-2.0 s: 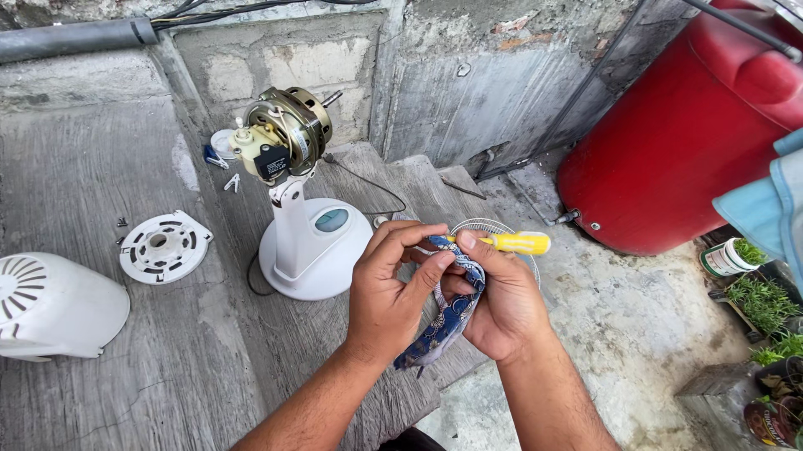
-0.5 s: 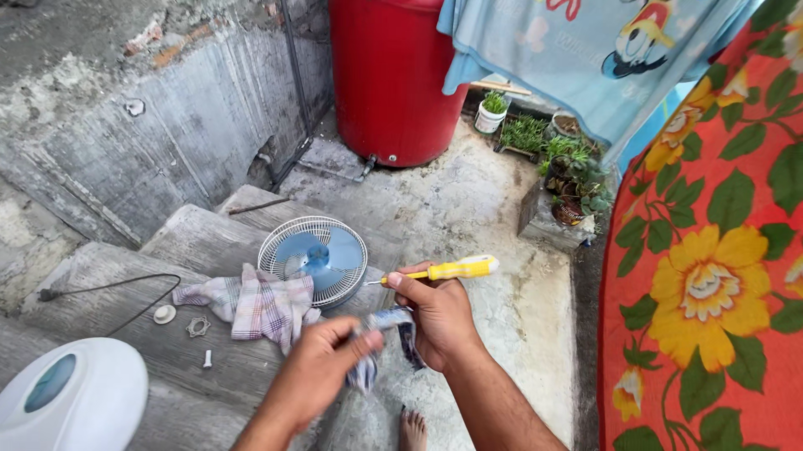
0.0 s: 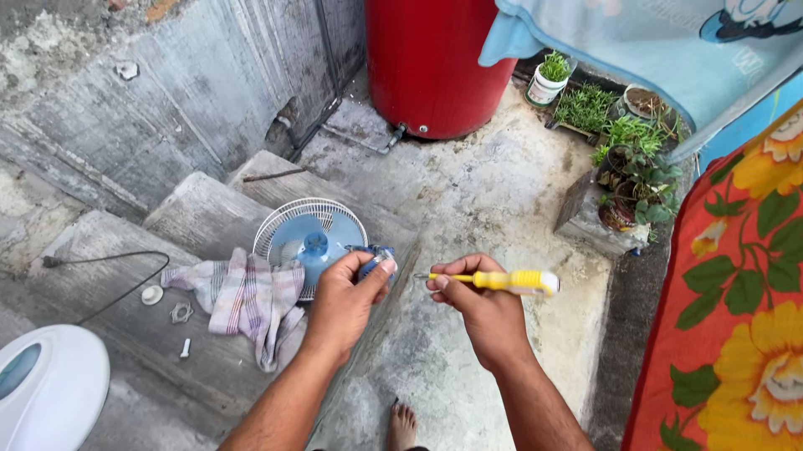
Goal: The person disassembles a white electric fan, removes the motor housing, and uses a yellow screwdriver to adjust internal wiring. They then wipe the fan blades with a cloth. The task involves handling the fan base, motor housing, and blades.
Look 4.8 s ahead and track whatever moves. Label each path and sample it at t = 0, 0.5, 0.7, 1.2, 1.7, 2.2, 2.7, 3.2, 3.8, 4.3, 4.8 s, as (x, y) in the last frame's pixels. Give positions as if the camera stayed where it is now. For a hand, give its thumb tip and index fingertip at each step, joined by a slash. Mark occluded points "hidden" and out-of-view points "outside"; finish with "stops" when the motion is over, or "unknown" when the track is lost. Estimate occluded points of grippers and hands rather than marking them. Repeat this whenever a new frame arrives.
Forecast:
yellow screwdriver: (499, 281) (492, 124) (493, 78) (395, 112) (294, 290) (245, 313) (245, 313) (245, 313) (245, 313) hidden hidden
blue patterned rag: (375, 263) (422, 180) (428, 138) (386, 180) (232, 355) (225, 331) (225, 331) (225, 331) (225, 331) hidden hidden
white plaid cloth: (245, 298) (245, 298) (245, 298) (245, 298) (245, 298) (245, 298) (269, 259) (254, 248) (251, 122) (410, 50) (398, 27)
blue fan blade: (315, 246) (315, 246) (315, 246) (315, 246) (315, 246) (337, 216) (336, 221) (327, 210) (350, 89) (393, 19) outside
left hand: (392, 263)/(391, 273) (424, 151)/(425, 167) (429, 109)/(425, 124) (371, 157)/(372, 164) (226, 331)/(218, 342) (314, 256)/(277, 263) (285, 262)/(245, 272) (222, 256)/(219, 260) (247, 118)/(231, 110) (403, 30)/outside outside
right hand: (444, 277)/(450, 272) (449, 145)/(447, 141) (443, 109)/(430, 102) (396, 148)/(393, 155) (310, 301)/(316, 306) (343, 228)/(339, 207) (345, 224)/(332, 208) (338, 216)/(318, 195) (357, 76)/(352, 94) (408, 5)/(397, 24) outside

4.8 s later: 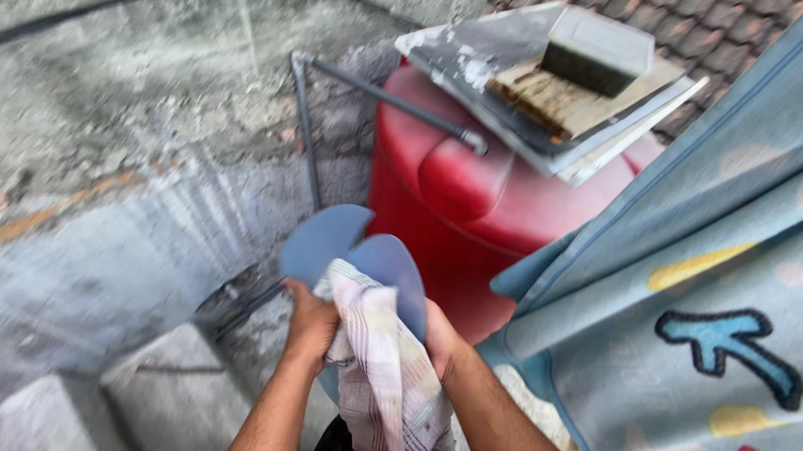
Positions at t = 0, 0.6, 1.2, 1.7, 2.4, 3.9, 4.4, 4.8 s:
white plaid cloth: (379, 363) (344, 156) (411, 139) (439, 146) (345, 98) (135, 165) outside outside
blue fan blade: (354, 276) (311, 95) (399, 94) (408, 111) (305, 68) (26, 204) outside hidden
left hand: (353, 288)/(284, 283) (304, 153)/(276, 120) (339, 154)/(354, 171) (372, 125)/(399, 134) (339, 103)/(335, 88) (133, 234)/(106, 221) outside outside
right hand: (400, 283)/(358, 304) (385, 160)/(382, 155) (460, 132)/(450, 121) (475, 135)/(458, 142) (345, 58)/(342, 27) (135, 207)/(126, 177) outside outside

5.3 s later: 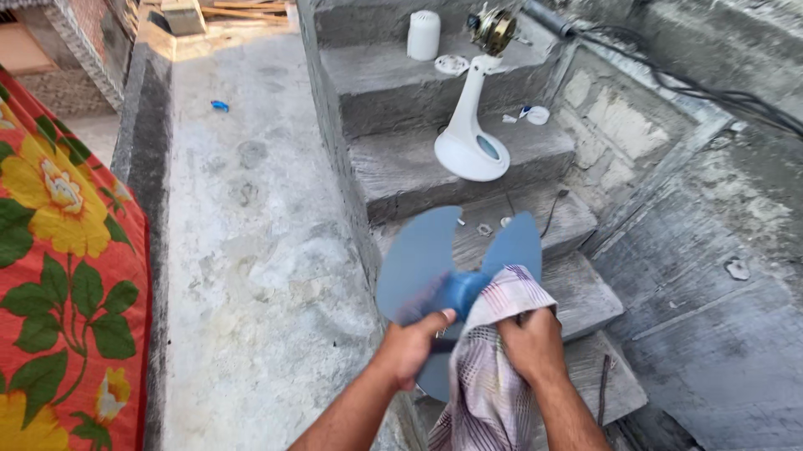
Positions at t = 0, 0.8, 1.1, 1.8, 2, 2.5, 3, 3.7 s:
white plaid cloth: (493, 351) (356, 234) (303, 187) (216, 80) (198, 58) (271, 44) (281, 29) outside
blue fan blade: (462, 291) (301, 205) (252, 172) (189, 93) (171, 65) (226, 44) (237, 18) outside
left hand: (449, 316)/(445, 280) (298, 212)/(313, 219) (272, 178)/(267, 177) (207, 95)/(189, 87) (194, 64)/(177, 58) (223, 44)/(233, 44) (213, 10)/(242, 18) outside
right hand: (498, 309)/(505, 295) (334, 206)/(322, 195) (287, 163)/(281, 155) (198, 74)/(194, 82) (192, 67)/(188, 64) (253, 14)/(251, 17) (280, 0)/(284, 7) outside

